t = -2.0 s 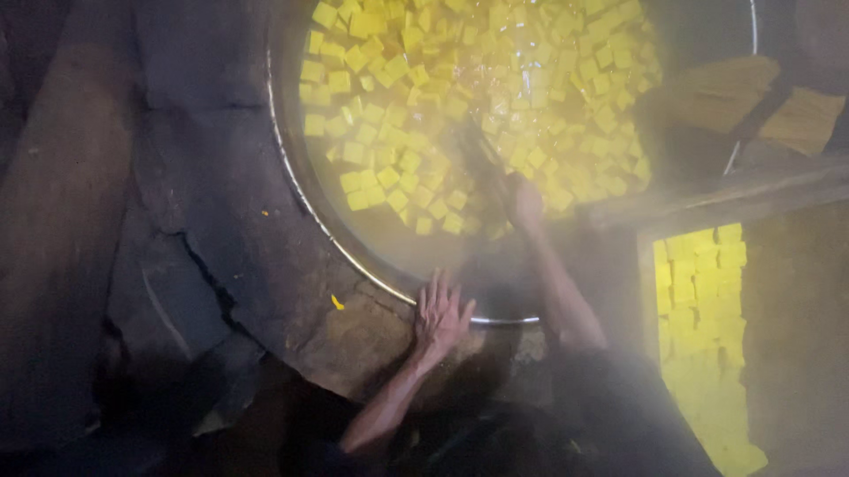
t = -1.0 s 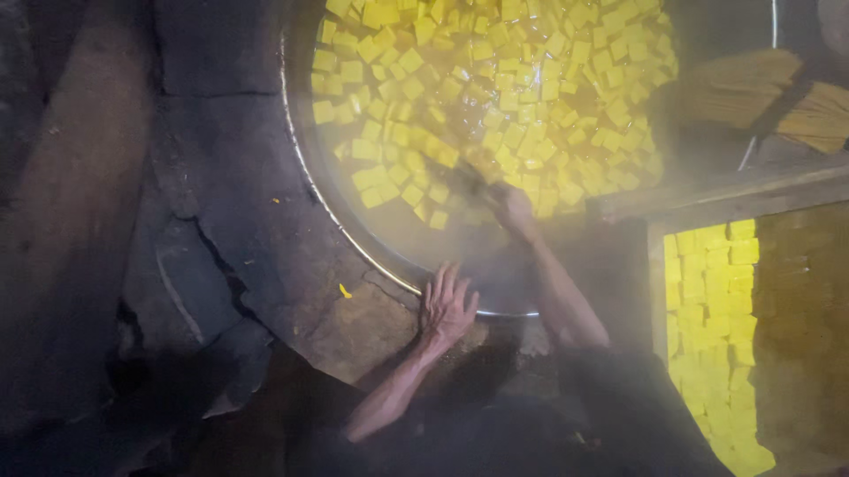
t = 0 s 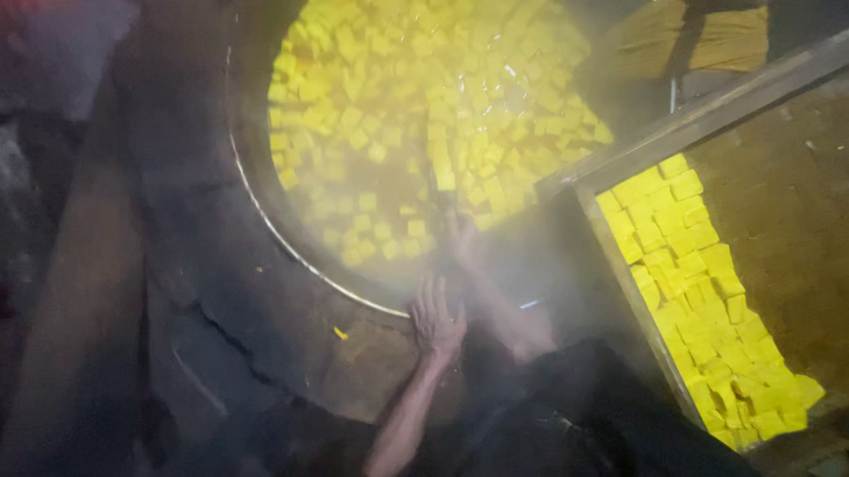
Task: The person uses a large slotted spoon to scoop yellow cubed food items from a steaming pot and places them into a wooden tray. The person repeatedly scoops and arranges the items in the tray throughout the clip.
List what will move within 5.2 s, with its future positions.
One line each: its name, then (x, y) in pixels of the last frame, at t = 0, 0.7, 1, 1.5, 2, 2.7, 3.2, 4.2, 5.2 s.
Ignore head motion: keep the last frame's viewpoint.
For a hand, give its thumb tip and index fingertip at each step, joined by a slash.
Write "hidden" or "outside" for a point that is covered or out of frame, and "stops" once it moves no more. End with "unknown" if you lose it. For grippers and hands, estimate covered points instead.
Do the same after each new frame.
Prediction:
long black slotted spoon: (443, 175) (676, 172) (757, 227) (735, 220) (764, 205) (446, 201) (405, 128) (387, 128) (800, 328)
scoopful of yellow tofu cubes: (440, 156) (677, 123) (758, 195) (708, 207) hidden hidden hidden hidden hidden
scoopful of yellow tofu cubes: hidden hidden hidden hidden hidden hidden (399, 94) (368, 96) (775, 289)
left hand: (462, 304)/(440, 276) (487, 283)/(463, 259) (662, 295)/(665, 259) (665, 283)/(668, 252) (567, 274)/(551, 247) (460, 296)/(434, 274) (456, 303)/(437, 280) (453, 305)/(431, 277) (669, 294)/(674, 269)
right hand: (443, 198)/(450, 199) (703, 252)/(700, 246) (783, 288)/(787, 286) (731, 290)/(748, 289) (731, 313)/(732, 304) (458, 219)/(473, 226) (407, 147)/(418, 156) (412, 174)/(421, 170) (831, 401)/(848, 400)

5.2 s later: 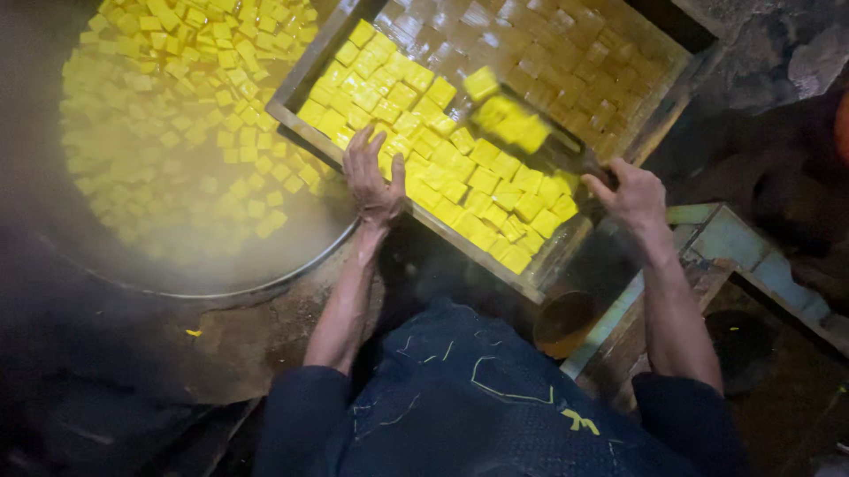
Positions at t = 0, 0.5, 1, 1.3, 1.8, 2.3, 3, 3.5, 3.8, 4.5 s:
long black slotted spoon: (541, 135) (551, 142) (665, 138) (612, 103) (254, 188) (215, 165) (484, 135) (624, 159) (629, 174) (344, 161)
scoopful of yellow tofu cubes: (507, 114) (521, 149) hidden hidden hidden hidden hidden hidden hidden hidden
scoopful of yellow tofu cubes: hidden hidden hidden hidden hidden (197, 161) (465, 112) (543, 145) (544, 163) hidden
left hand: (398, 157)/(378, 133) (477, 120)/(477, 88) (573, 173)/(590, 159) (510, 166)/(524, 138) (285, 252)/(257, 245) (302, 256)/(274, 249) (274, 250)/(253, 241) (397, 167)/(384, 152) (535, 144)/(540, 124) (257, 218)/(228, 211)
right hand: (588, 179)/(606, 173) (593, 197)/(611, 191) (657, 220)/(664, 220) (606, 196)/(607, 194) (290, 201)/(312, 197) (235, 170)/(251, 168) (536, 189)/(546, 184) (652, 220)/(680, 223) (666, 238)/(693, 238) (417, 199)/(413, 191)

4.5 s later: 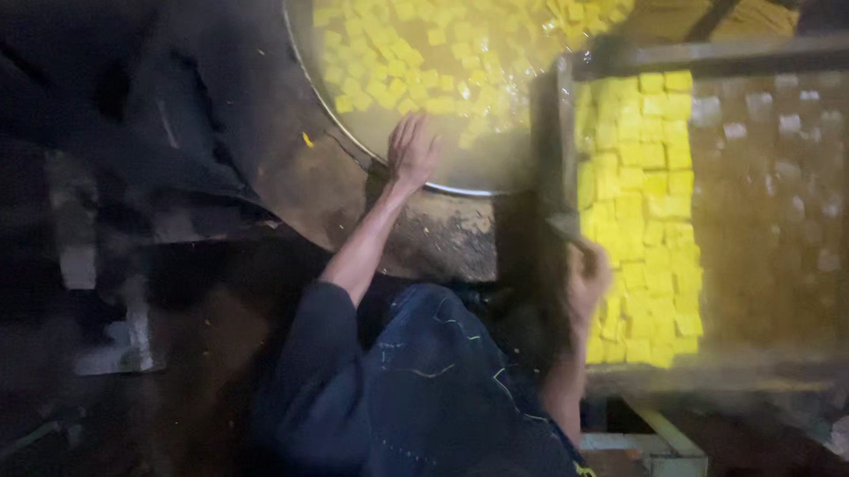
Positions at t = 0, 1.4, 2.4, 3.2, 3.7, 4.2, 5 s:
long black slotted spoon: (553, 166) (464, 82) outside (737, 170) (700, 222) (722, 180) (451, 116)
scoopful of yellow tofu cubes: hidden (465, 77) outside (704, 127) (692, 143) (695, 135) hidden
left hand: (444, 132)/(432, 105) (427, 183)/(415, 171) (419, 177)/(409, 159) (596, 143)/(610, 119) (700, 112)/(741, 107) (641, 133)/(666, 123) (413, 173)/(401, 153)
right hand: (571, 249)/(573, 240) (470, 121)/(477, 129) (528, 54)/(530, 63) (705, 228)/(724, 238) (665, 287)/(680, 299) (684, 249)/(701, 258) (467, 146)/(480, 158)

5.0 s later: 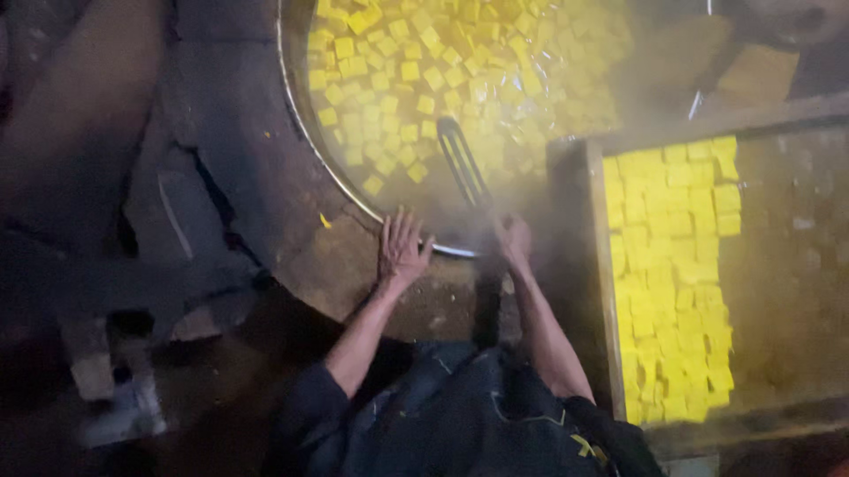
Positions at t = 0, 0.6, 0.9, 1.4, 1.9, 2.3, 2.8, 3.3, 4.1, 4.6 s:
long black slotted spoon: (467, 172) (456, 113) (419, 66) (428, 90) (471, 157) (460, 104) (399, 101) (661, 184) (742, 309) (770, 332)
scoopful of yellow tofu cubes: hidden hidden (403, 44) (416, 57) (470, 153) (454, 104) (391, 87) (666, 157) (728, 278) (723, 272)
left hand: (434, 236)/(419, 214) (439, 248)/(422, 227) (439, 248)/(421, 229) (435, 245)/(421, 229) (436, 245)/(420, 231) (436, 244)/(420, 229) (430, 243)/(415, 218) (424, 223)/(413, 207) (725, 239)/(751, 224) (723, 253)/(730, 248)
right hand: (488, 204)/(498, 211) (454, 124)/(471, 137) (423, 81)/(440, 87) (446, 129)/(455, 137) (485, 187)/(496, 194) (474, 127)/(492, 130) (436, 125)/(443, 127) (666, 276)/(664, 267) (722, 373)/(739, 378) (735, 396)/(746, 403)

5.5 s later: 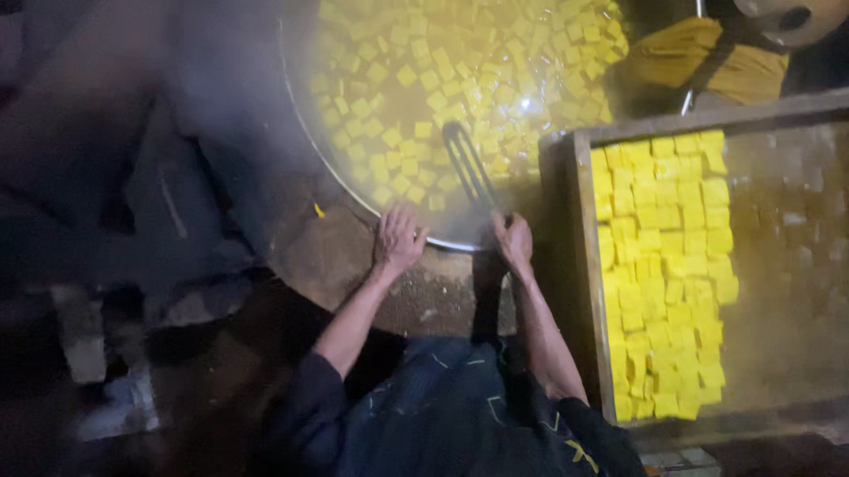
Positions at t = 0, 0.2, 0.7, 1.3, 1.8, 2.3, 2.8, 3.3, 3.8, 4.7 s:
long black slotted spoon: (472, 178) (471, 172) (434, 100) (427, 74) (492, 44) (742, 373) (762, 391) (801, 455) (716, 285) (416, 142)
scoopful of yellow tofu cubes: hidden hidden (427, 75) (426, 57) (487, 8) (751, 348) (735, 367) (717, 359) hidden hidden
left hand: (430, 224)/(416, 208) (432, 229)/(418, 213) (429, 239)/(422, 225) (425, 236)/(420, 225) (415, 228)/(412, 220) (447, 227)/(445, 215) (650, 275)/(663, 264) (730, 336)/(744, 333) (501, 210)/(504, 194) (420, 241)/(423, 224)
right hand: (491, 204)/(503, 213) (474, 188)/(484, 197) (436, 113)/(441, 123) (442, 104)/(447, 115) (515, 131)/(514, 133) (744, 448)/(750, 450) (755, 461)/(772, 475) outside (669, 384)/(672, 374) (413, 135)/(421, 144)

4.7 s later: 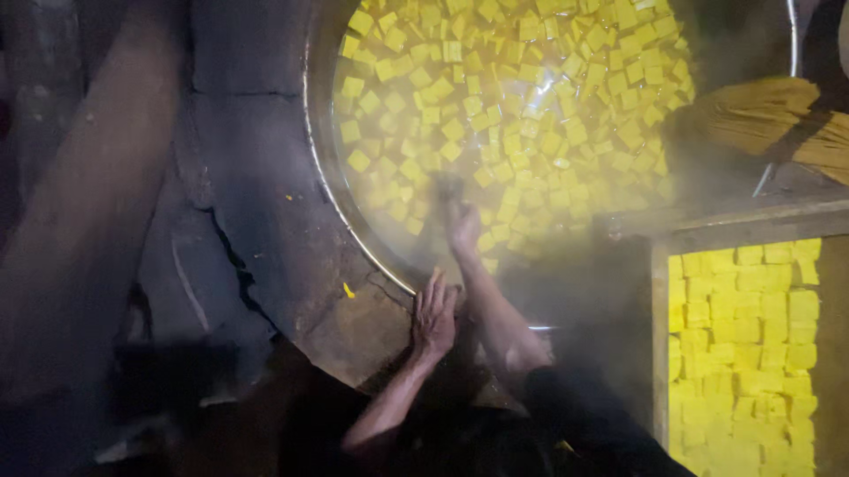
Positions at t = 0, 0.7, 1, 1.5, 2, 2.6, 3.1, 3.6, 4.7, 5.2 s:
long black slotted spoon: (451, 196) (453, 141) (509, 178) (505, 70) outside outside (830, 366) outside (579, 233) (498, 228)
scoopful of yellow tofu cubes: hidden (445, 111) (511, 164) (502, 39) outside outside (836, 309) (833, 296) hidden hidden
left hand: (452, 305)/(456, 286) (467, 302)/(459, 287) (467, 304)/(458, 290) (462, 298)/(454, 285) (486, 285)/(486, 268) (772, 277)/(804, 264) (782, 277)/(817, 281) (495, 277)/(506, 260) (465, 271)/(469, 256) (466, 294)/(452, 271)
right hand: (449, 190)/(455, 196) (476, 191)/(479, 194) (519, 222)/(524, 211) (518, 136)/(515, 144) (835, 400)/(833, 397) (806, 413)/(812, 424) (789, 427)/(800, 442) (828, 458)/outside (594, 320)/(595, 309) (517, 262)/(528, 266)

